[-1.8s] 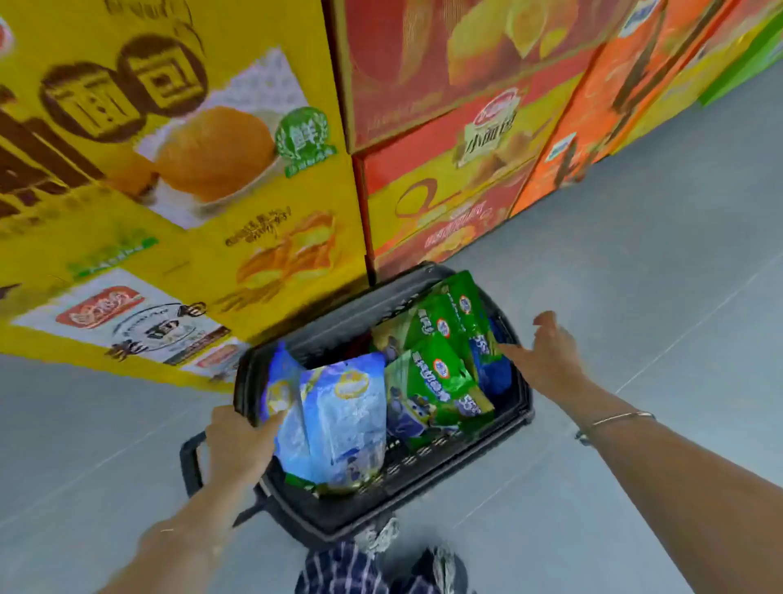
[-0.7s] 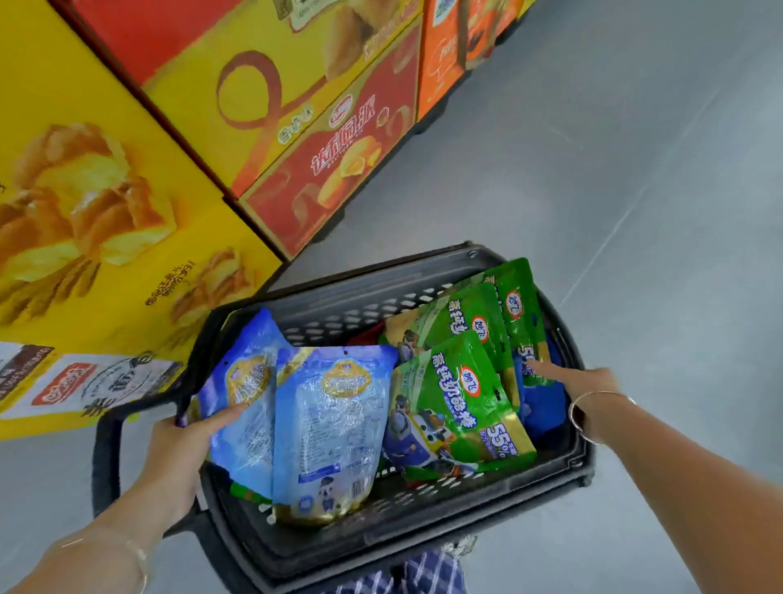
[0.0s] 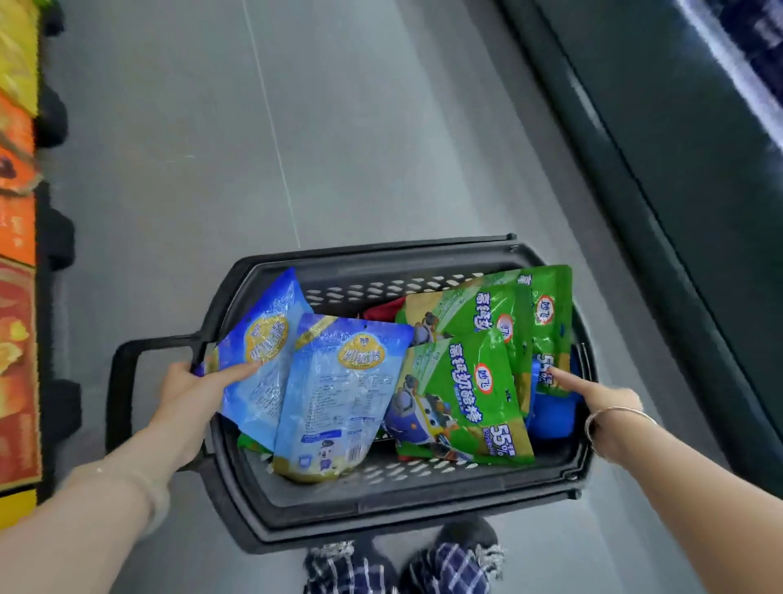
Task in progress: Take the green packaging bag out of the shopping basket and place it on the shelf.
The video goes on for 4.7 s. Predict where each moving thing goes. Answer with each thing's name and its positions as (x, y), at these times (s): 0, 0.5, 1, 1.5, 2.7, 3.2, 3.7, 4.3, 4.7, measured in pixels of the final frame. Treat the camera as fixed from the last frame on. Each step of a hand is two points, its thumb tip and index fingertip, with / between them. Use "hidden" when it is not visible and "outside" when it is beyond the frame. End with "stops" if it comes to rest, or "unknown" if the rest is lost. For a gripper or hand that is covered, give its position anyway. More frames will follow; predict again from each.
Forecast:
black shopping basket: (394, 394) (652, 501) outside outside outside stops
green cheese stick bag: (456, 402) (456, 402) (456, 402) (456, 402) (456, 402) outside outside (638, 559) (660, 550)
green cheese stick bag: (471, 316) (471, 316) (471, 316) (471, 316) (471, 316) (471, 316) (471, 316) outside outside
left hand: (260, 365)/(241, 357) (548, 377)/(518, 353) outside/(744, 428) outside/(778, 453) outside outside outside outside outside
right hand: (544, 369)/(572, 396) outside outside outside outside outside outside outside outside

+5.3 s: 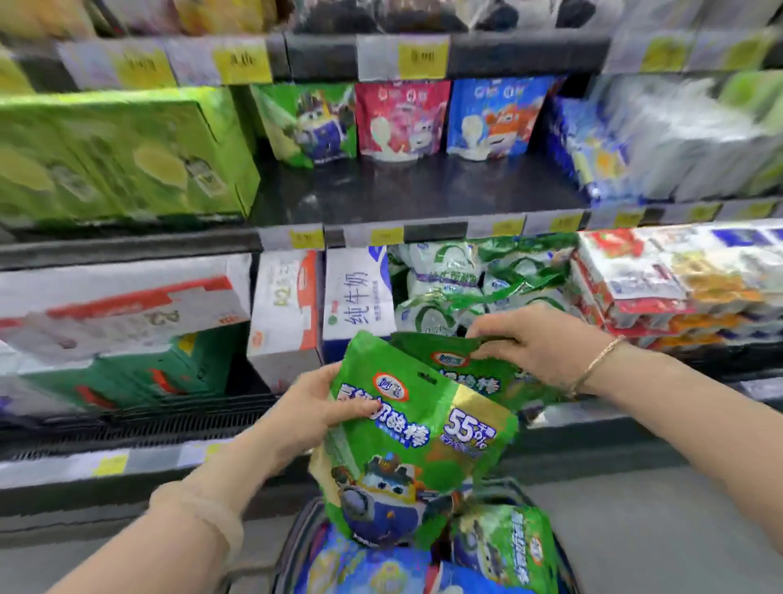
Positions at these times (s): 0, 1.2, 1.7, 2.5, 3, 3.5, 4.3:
green cheese stick bag: (404, 443) (321, 246) (279, 207) (278, 172) (311, 187) (303, 127) (295, 122)
green cheese stick bag: (483, 371) (386, 154) (352, 136) (300, 101) (300, 85) hidden hidden
left hand: (378, 410)/(382, 384) (272, 188)/(283, 187) (232, 166)/(241, 155) (245, 134)/(232, 135) (280, 133)/(269, 141) (258, 81)/(214, 79) (292, 152)/(273, 159)
right hand: (466, 348)/(458, 341) (365, 217)/(365, 217) (353, 127)/(366, 143) (313, 116)/(325, 110) (340, 164)/(332, 169) (321, 156)/(325, 122) (316, 163)/(330, 142)

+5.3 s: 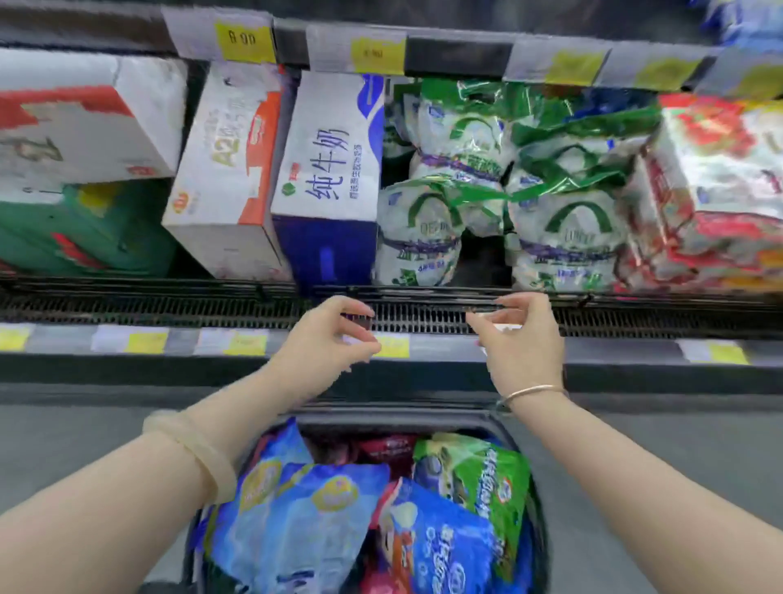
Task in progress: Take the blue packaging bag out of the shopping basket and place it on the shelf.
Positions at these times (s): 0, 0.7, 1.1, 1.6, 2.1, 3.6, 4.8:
green cheese stick bag: (475, 484) (500, 495) (488, 507) (454, 498) (451, 464) hidden (294, 84)
blue cheese stick bag: (434, 543) (434, 543) (434, 543) (434, 543) (447, 538) (345, 117) (450, 238)
left hand: (377, 346)/(376, 317) (480, 495)/(487, 449) (472, 487)/(481, 447) (433, 474)/(442, 471) (422, 448)/(428, 436) outside (365, 128)/(365, 178)
right hand: (466, 306)/(496, 300) (511, 526)/(518, 529) (506, 525)/(506, 531) outside/(483, 577) (471, 564)/(470, 560) outside outside

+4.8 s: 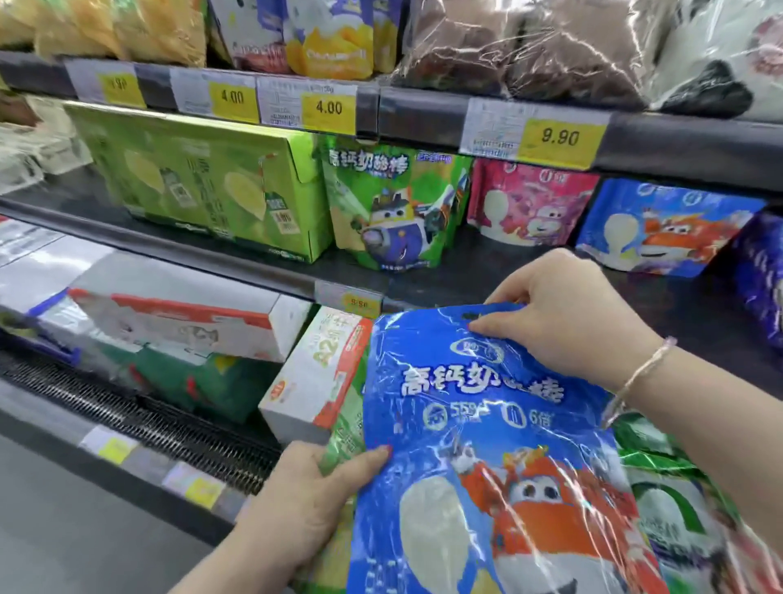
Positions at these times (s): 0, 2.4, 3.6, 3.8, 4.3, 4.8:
green cheese stick bag: (340, 472) (447, 271) (382, 213) (383, 208) (374, 210) (362, 223)
blue cheese stick bag: (495, 465) (651, 237) stops
left hand: (403, 444)/(389, 500) (389, 244)/(397, 285) (356, 267)/(319, 230) (371, 280)/(320, 221) (363, 285)/(318, 230) (384, 396)/(373, 365)
right hand: (461, 315)/(469, 314) (537, 330)/(525, 278) (383, 275)/(428, 244) (380, 270)/(425, 240) (389, 271)/(436, 246) (456, 376)/(495, 370)

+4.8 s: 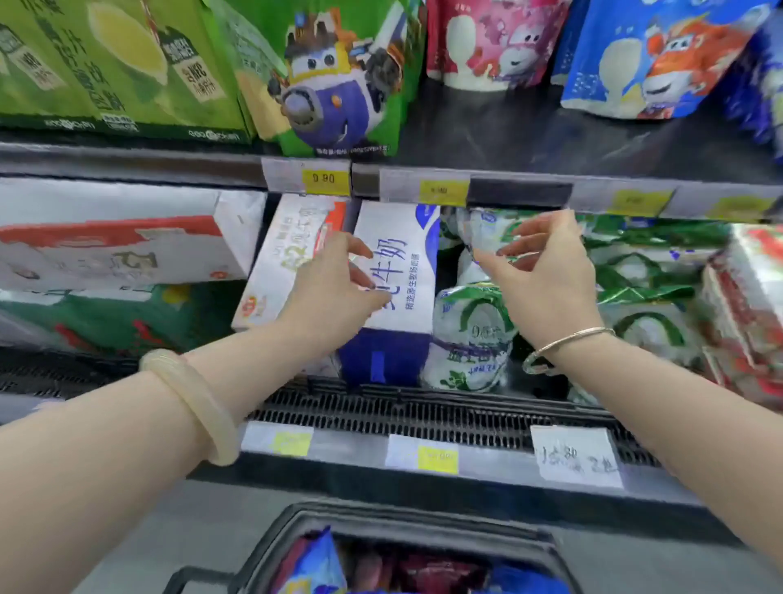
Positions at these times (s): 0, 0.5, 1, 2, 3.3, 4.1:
blue cheese stick bag: hidden outside outside outside (776, 352) outside
blue cheese stick bag: hidden outside outside outside (512, 285) (555, 132)
left hand: (391, 288)/(373, 254) (533, 544)/(533, 522) outside outside (575, 218)/(582, 261) (533, 114)/(488, 113)
right hand: (472, 246)/(516, 229) (600, 549)/(641, 554) outside outside (680, 270)/(681, 297) outside

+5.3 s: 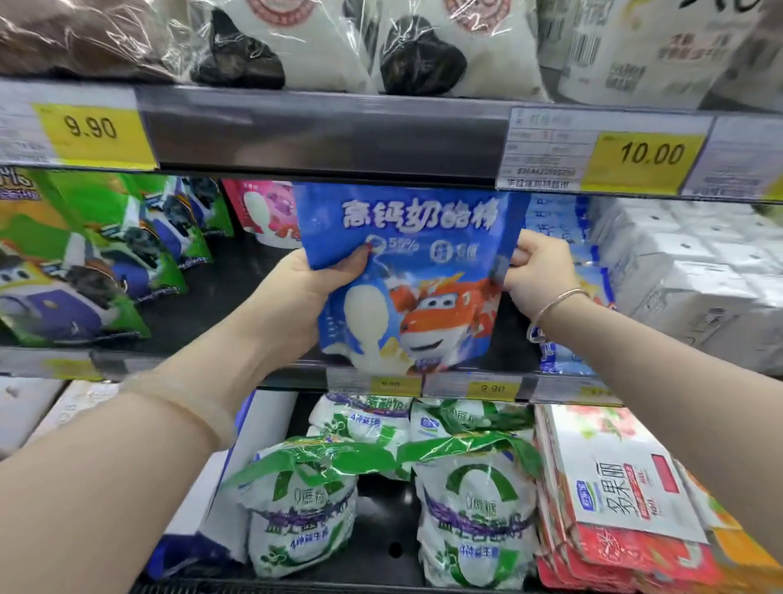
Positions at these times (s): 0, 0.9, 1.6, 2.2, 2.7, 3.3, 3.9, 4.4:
blue cheese stick bag: (407, 276) (447, 256) (430, 278) stops
left hand: (366, 251)/(385, 234) (414, 345)/(379, 268) (272, 484)/(237, 445) outside outside outside outside unknown
right hand: (477, 273)/(476, 255) (479, 318)/(483, 285) (516, 470)/(552, 448) outside outside outside outside unknown

